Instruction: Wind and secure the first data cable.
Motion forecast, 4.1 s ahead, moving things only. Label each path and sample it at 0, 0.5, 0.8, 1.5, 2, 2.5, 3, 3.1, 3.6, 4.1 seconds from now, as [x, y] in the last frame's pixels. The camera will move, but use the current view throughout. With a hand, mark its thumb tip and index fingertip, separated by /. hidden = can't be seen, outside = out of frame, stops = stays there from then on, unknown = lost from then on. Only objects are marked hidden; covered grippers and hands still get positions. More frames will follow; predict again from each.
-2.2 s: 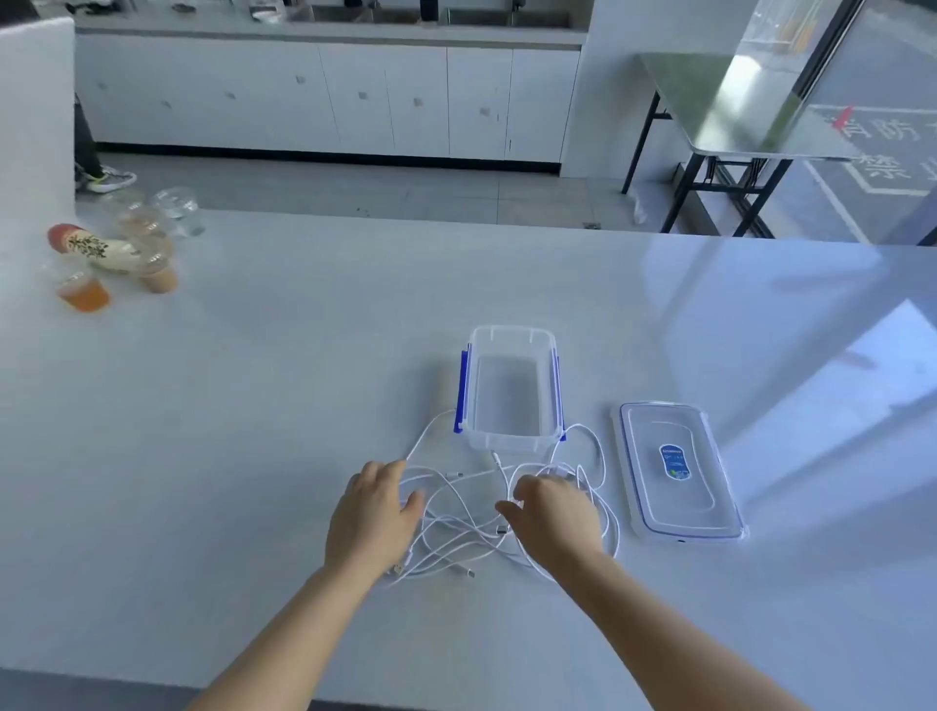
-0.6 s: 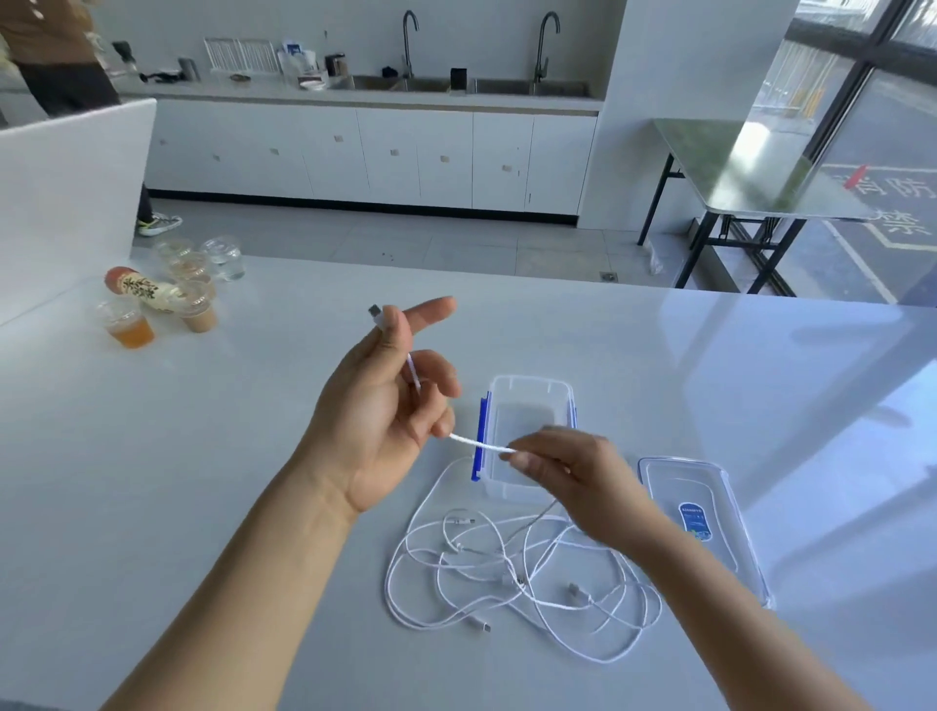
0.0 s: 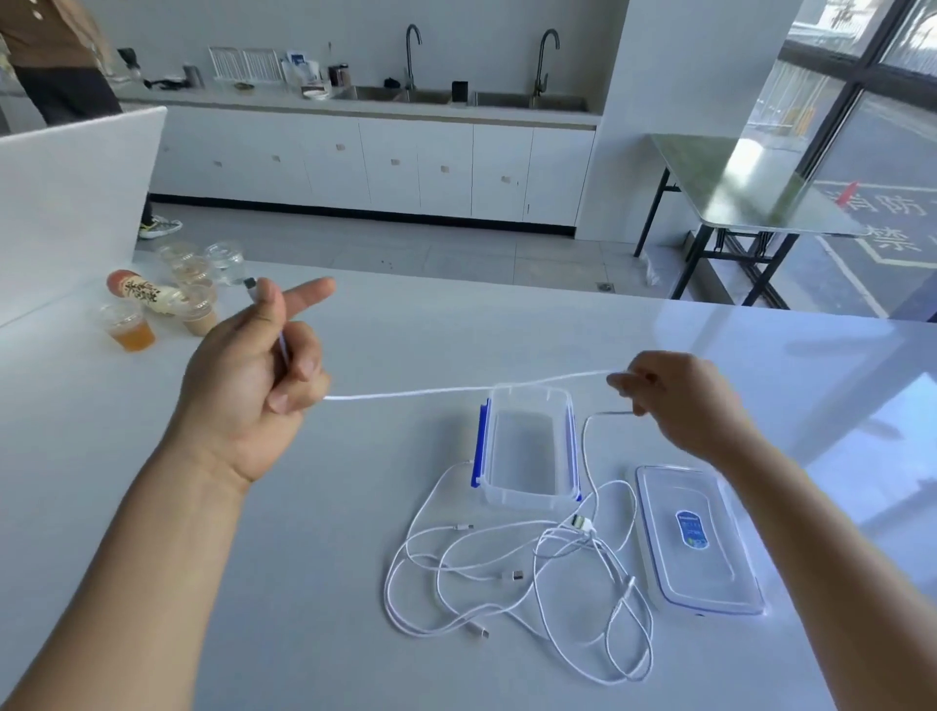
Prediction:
white data cable: [490, 387] [425, 517] [455, 471] [478, 463] [480, 489] [464, 473] [441, 454] [435, 462] [477, 478] [454, 452]
left hand: [272, 282]/[337, 289] [386, 314]/[439, 343] [430, 332]/[493, 379] [470, 380]/[516, 418] [494, 413]/[545, 460] [463, 425]/[507, 444] [388, 366]/[458, 401] [346, 357]/[470, 408] [405, 376]/[533, 431] [359, 336]/[511, 379]
right hand: [616, 370]/[638, 395] [552, 530]/[485, 470] [441, 481]/[425, 512] [494, 411]/[495, 440] [533, 494]/[538, 503] [510, 446]/[505, 451] [488, 545]/[490, 540] [491, 549]/[499, 565] [487, 439]/[485, 431] [511, 507]/[478, 519]

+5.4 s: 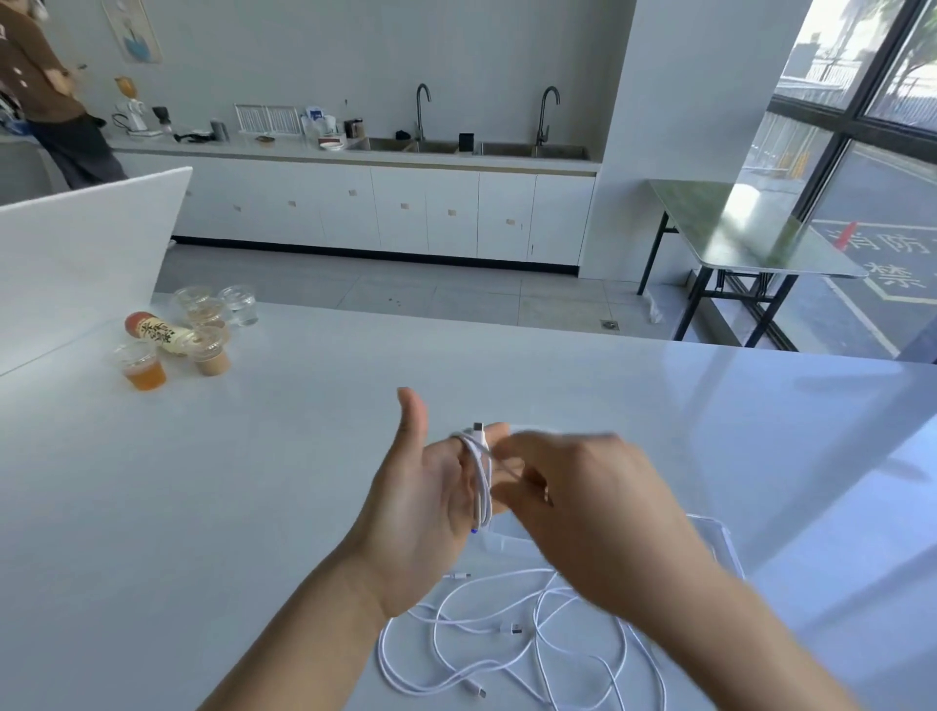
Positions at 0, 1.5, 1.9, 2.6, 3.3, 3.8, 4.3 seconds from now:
white data cable: [479, 478] [512, 529] [524, 557] [555, 511] [524, 470] [549, 486] [553, 500]
left hand: [420, 391]/[528, 435] [529, 545]/[552, 555] [566, 546]/[581, 571] [537, 474]/[562, 490] [493, 443]/[516, 439] [530, 453]/[551, 450] [543, 466]/[568, 459]
right hand: [486, 475]/[484, 450] [532, 490]/[513, 472] [550, 503]/[543, 484] [579, 472]/[577, 452] [644, 487]/[641, 447] [576, 511]/[556, 502] [568, 507]/[563, 474]

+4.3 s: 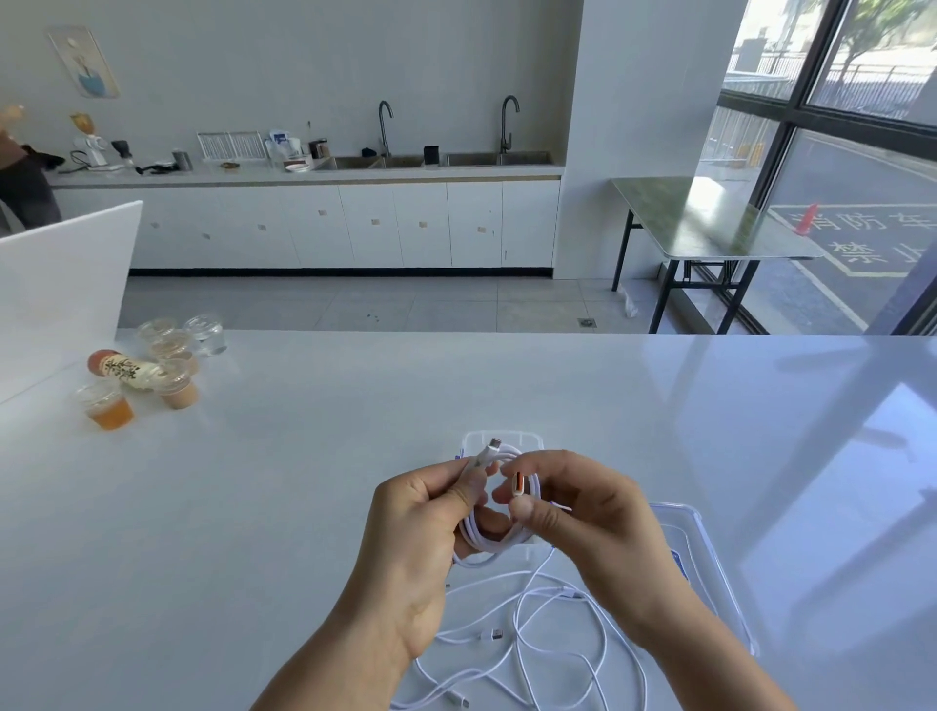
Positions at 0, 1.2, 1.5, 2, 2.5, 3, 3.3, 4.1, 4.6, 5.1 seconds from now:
white data cable: [498, 501] [503, 515] [510, 517] [513, 509] [514, 525] [501, 519] [497, 544] [508, 532] [484, 528] [405, 550]
left hand: [488, 468]/[512, 460] [489, 485]/[510, 485] [496, 485]/[515, 478] [491, 495]/[509, 501] [499, 508]/[523, 499] [482, 487]/[503, 489] [479, 510]/[504, 526] [494, 511]/[516, 522] [458, 513]/[480, 517] [385, 562]/[391, 538]
right hand: [511, 507]/[504, 475] [534, 485]/[514, 468] [515, 483]/[503, 462] [562, 454]/[554, 465] [523, 474]/[509, 488] [510, 522]/[490, 507] [491, 535]/[504, 500] [523, 492]/[506, 489] [509, 510]/[499, 520] [434, 550]/[430, 566]

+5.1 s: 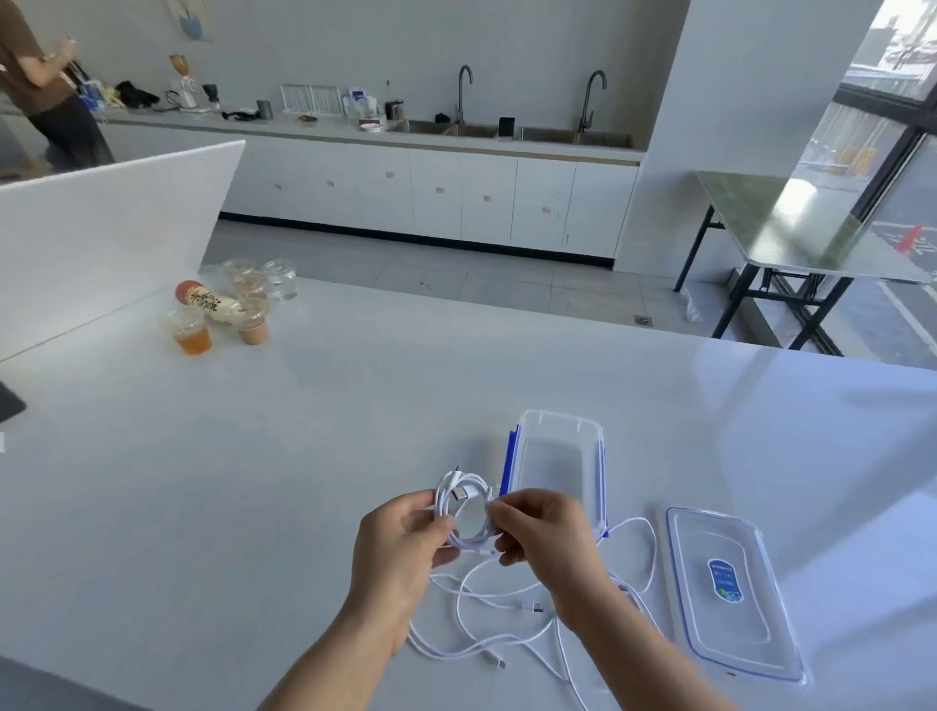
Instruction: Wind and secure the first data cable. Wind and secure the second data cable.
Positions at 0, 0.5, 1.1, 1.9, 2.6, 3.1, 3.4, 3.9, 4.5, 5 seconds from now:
white data cable: [466, 510] [374, 534] [351, 501] stops
white data cable: hidden hidden hidden [525, 601] [525, 601] [525, 601] [525, 601] [519, 588] [513, 578] [512, 582]
long white cable: hidden hidden hidden [604, 611] [604, 611] [592, 637] [587, 644] [591, 638] [572, 644] [579, 643]
left hand: [450, 518]/[459, 496] [351, 549]/[366, 529] [329, 507]/[325, 517] [366, 547]/[378, 532] [460, 595]/[451, 584] [483, 608]/[482, 619] [558, 572]/[560, 587] [486, 506]/[497, 522] [477, 495]/[493, 503] [511, 541]/[513, 541]
right hand: [496, 515]/[491, 530] [400, 535]/[400, 554] [377, 503]/[374, 515] [464, 539]/[457, 533] [577, 625]/[580, 607] [578, 630]/[575, 631] [570, 640]/[562, 643] [688, 706]/[688, 706] [622, 645]/[595, 605] [530, 577]/[543, 495]

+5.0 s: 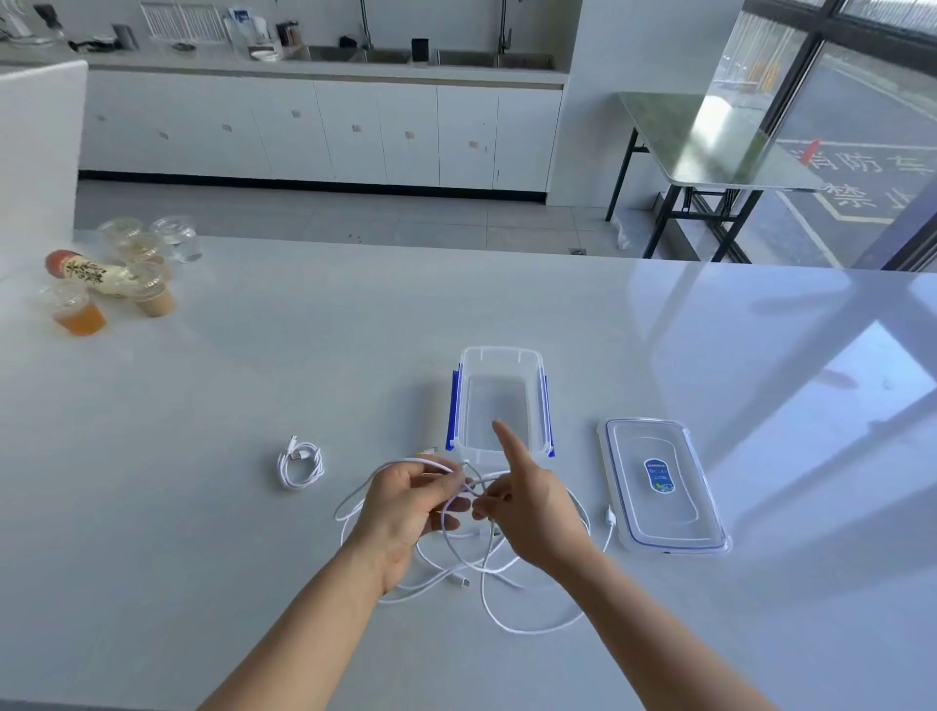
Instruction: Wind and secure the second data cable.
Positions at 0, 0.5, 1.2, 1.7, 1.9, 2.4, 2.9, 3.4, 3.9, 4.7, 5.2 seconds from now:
white data cable: [471, 513] [527, 494] [483, 487] [471, 465] [462, 466] [472, 444] [473, 479] [455, 465] [441, 431] [499, 491] [457, 439]
left hand: [460, 474]/[462, 474] [430, 496]/[423, 513] [443, 382]/[480, 391] [497, 443]/[505, 473] [489, 439]/[497, 470] [449, 360]/[486, 378] [494, 405]/[505, 447] [466, 400]/[493, 434] [401, 365]/[458, 375] [454, 383]/[543, 470] [352, 371]/[478, 385]
right hand: [483, 504]/[488, 426] [573, 441]/[574, 436] [486, 495]/[481, 515] [491, 378]/[509, 396] [476, 404]/[483, 412] [491, 474]/[481, 456] [499, 430]/[497, 422] [494, 391]/[480, 390] [459, 500]/[448, 461] [480, 420]/[472, 421] [474, 466]/[457, 434]

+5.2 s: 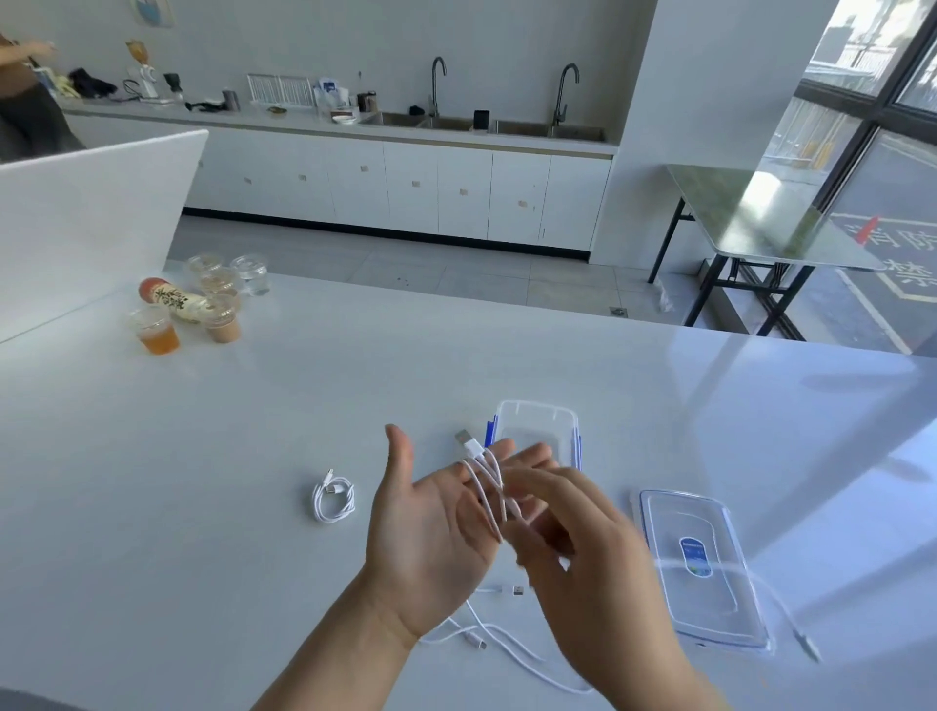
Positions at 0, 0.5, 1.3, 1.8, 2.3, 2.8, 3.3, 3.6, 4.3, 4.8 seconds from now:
white data cable: [488, 491] [522, 540] [489, 491] [502, 496] [527, 526] [547, 524] [548, 501] [553, 483] [565, 490] [565, 498]
left hand: [403, 419]/[516, 442] [436, 417]/[569, 492] [411, 403]/[531, 431] [514, 454]/[505, 497] [572, 519]/[538, 542] [599, 519]/[597, 535] [590, 483]/[580, 518] [556, 453]/[566, 466] [551, 455]/[564, 476] [546, 461]/[561, 480]
right hand: [509, 525]/[496, 491] [551, 560]/[562, 569] [504, 631]/[476, 602] [560, 512]/[563, 498] [554, 464]/[542, 457] [568, 467]/[563, 458] [560, 449]/[565, 434] [579, 437]/[582, 414] [600, 449]/[611, 453] [611, 454]/[582, 437]

